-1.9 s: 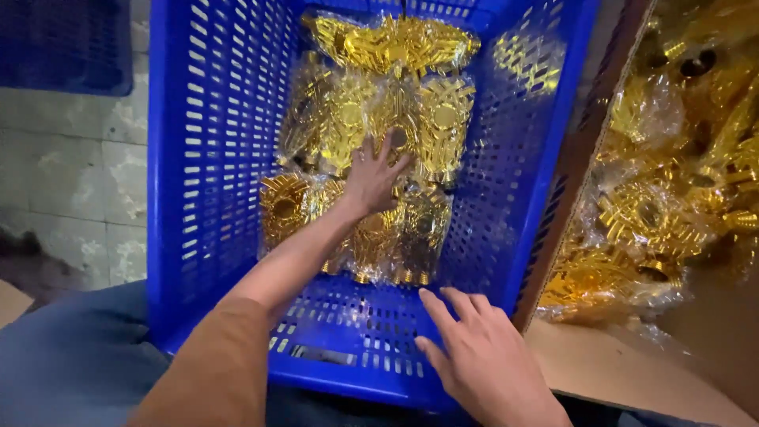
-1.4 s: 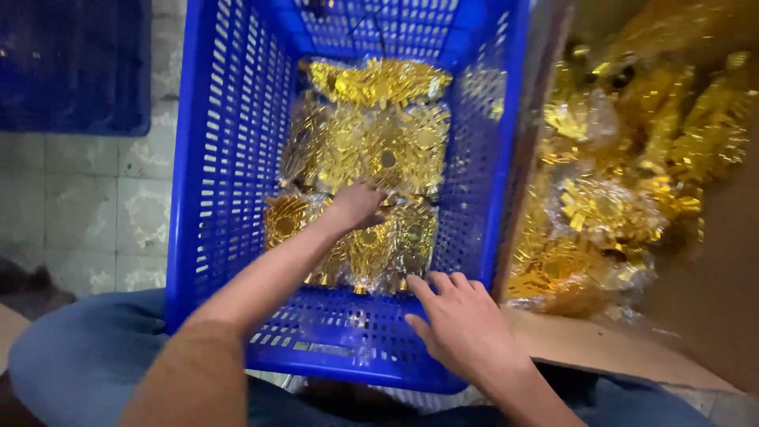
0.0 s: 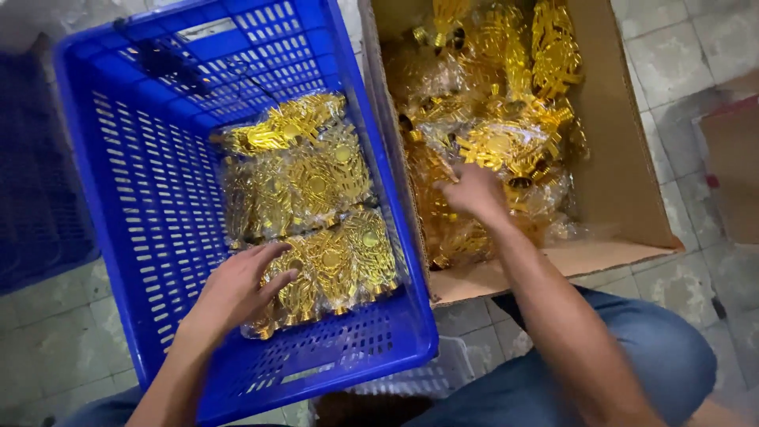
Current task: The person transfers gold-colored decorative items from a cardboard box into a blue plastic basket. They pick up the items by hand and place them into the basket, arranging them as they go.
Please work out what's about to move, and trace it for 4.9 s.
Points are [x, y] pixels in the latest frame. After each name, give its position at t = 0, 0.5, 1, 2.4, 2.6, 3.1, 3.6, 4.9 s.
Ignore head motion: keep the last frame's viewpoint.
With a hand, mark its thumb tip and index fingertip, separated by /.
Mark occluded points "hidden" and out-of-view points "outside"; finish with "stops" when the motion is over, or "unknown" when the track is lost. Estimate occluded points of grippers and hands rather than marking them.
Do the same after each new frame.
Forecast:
plastic-wrapped gold ornament bundle: [457, 208] [413, 187] [325, 255] [239, 211] [230, 184] [248, 199] [239, 198] [239, 198]
left hand: [296, 272]/[292, 248] [295, 262]/[300, 231] [245, 239]/[245, 222] [224, 209]/[197, 193] [214, 181]/[194, 165] [265, 189]/[224, 178] [263, 199]/[258, 205] [285, 263]/[283, 234]
right hand: [434, 197]/[446, 194] [428, 206]/[433, 183] [340, 218]/[340, 222] [340, 239]/[347, 214] [335, 236]/[342, 217] [342, 230]/[351, 217] [345, 230]/[351, 220] [478, 222]/[448, 207]

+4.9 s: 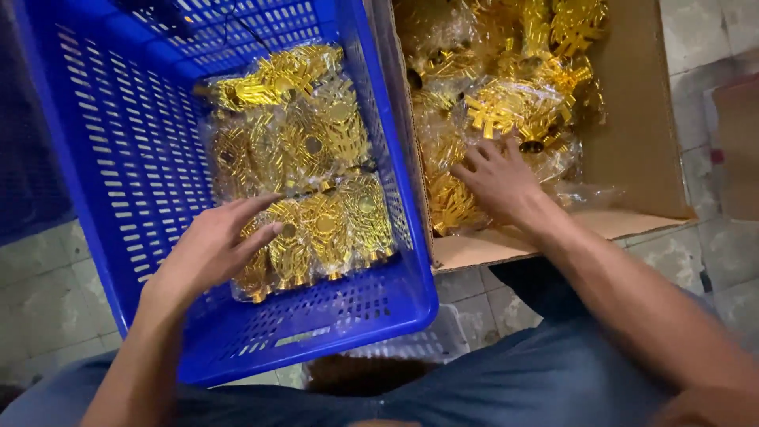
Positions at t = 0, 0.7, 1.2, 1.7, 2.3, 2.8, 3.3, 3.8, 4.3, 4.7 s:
plastic-wrapped gold ornament bundle: [492, 178] [496, 123] [337, 230] [276, 181] [363, 222] stops
plastic-wrapped gold ornament bundle: hidden hidden hidden hidden hidden hidden [486, 179] [489, 179] [521, 123] [392, 154]
left hand: [283, 226]/[281, 195] [287, 221]/[293, 199] [284, 247]/[305, 227] [269, 198]/[226, 181] [353, 234]/[347, 218] [332, 250]/[323, 239] [314, 270]/[315, 254] [314, 267]/[315, 249] [316, 258]/[318, 243] [254, 231]/[289, 201]
right hand: [488, 190]/[456, 173] [514, 126]/[539, 135] [351, 219]/[344, 192] [357, 157]/[355, 143] [401, 168]/[395, 136] [471, 117]/[471, 99] [490, 178]/[468, 158] [489, 193]/[481, 184] [546, 133]/[572, 146] [408, 163]/[423, 169]

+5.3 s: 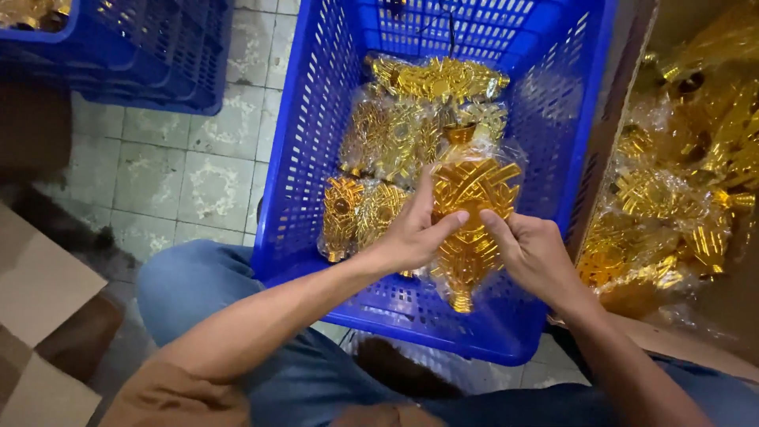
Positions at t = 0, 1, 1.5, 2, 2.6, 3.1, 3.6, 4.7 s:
plastic-wrapped gold ornament bundle: [472, 216] [402, 227] [388, 212] stops
plastic-wrapped gold ornament bundle: [658, 196] [658, 196] [658, 196] [658, 196] [716, 173] [593, 193] [564, 130] [442, 127]
left hand: [458, 216]/[433, 165] [406, 261]/[401, 251] [396, 271]/[393, 263] [450, 278]/[461, 264] [467, 265]/[466, 245] [503, 210]/[513, 183] [477, 181]/[448, 146] [426, 122]/[419, 148]
right hand: [486, 215]/[504, 256] [611, 210]/[613, 194] [674, 280]/[656, 255] [680, 244]/[722, 206] outside [622, 257]/[605, 265] [537, 191]/[533, 177] [467, 281]/[463, 279]

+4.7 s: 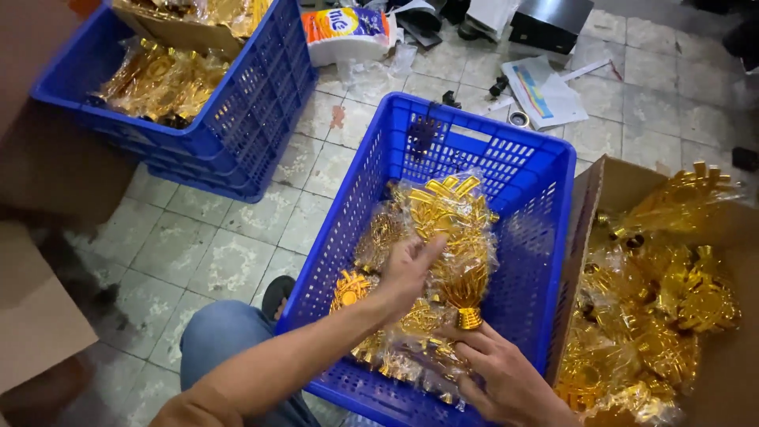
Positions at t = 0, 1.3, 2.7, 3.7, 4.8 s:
plastic-wrapped gold ornament bundle: [451, 243] [463, 308] [496, 316] [415, 337] [422, 333]
left hand: [442, 237]/[434, 255] [464, 297]/[455, 307] [464, 285]/[476, 286] [405, 341]/[404, 320] [442, 389]/[439, 376]
right hand: [465, 372]/[461, 371] [493, 343]/[472, 332] [523, 323]/[505, 312] [606, 347]/[608, 320] [610, 368]/[576, 325]

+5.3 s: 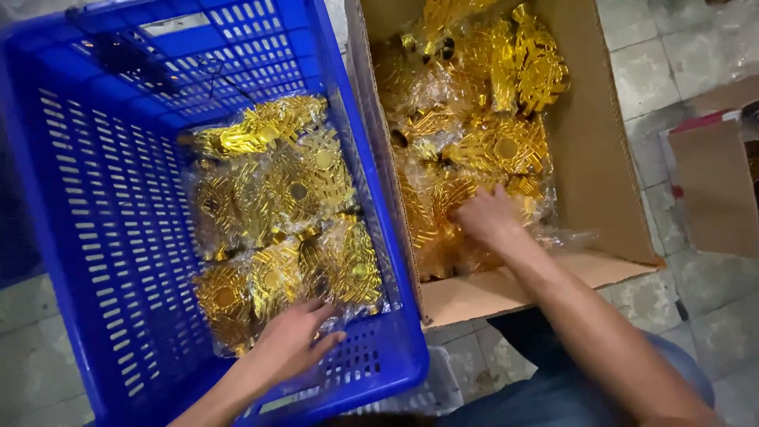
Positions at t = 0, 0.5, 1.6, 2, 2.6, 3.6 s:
plastic-wrapped gold ornament bundle: [468, 219] [464, 185] [233, 249] [248, 298] [277, 294] [280, 263]
left hand: [343, 332]/[342, 313] [329, 307]/[335, 288] [240, 254]/[225, 233] [253, 290]/[220, 261] [273, 315]/[245, 284] [325, 301]/[318, 297]
right hand: [461, 236]/[466, 226] [476, 209]/[478, 199] [301, 274]/[305, 261] [360, 272]/[353, 233] [421, 181]/[417, 166] [461, 195]/[432, 175]

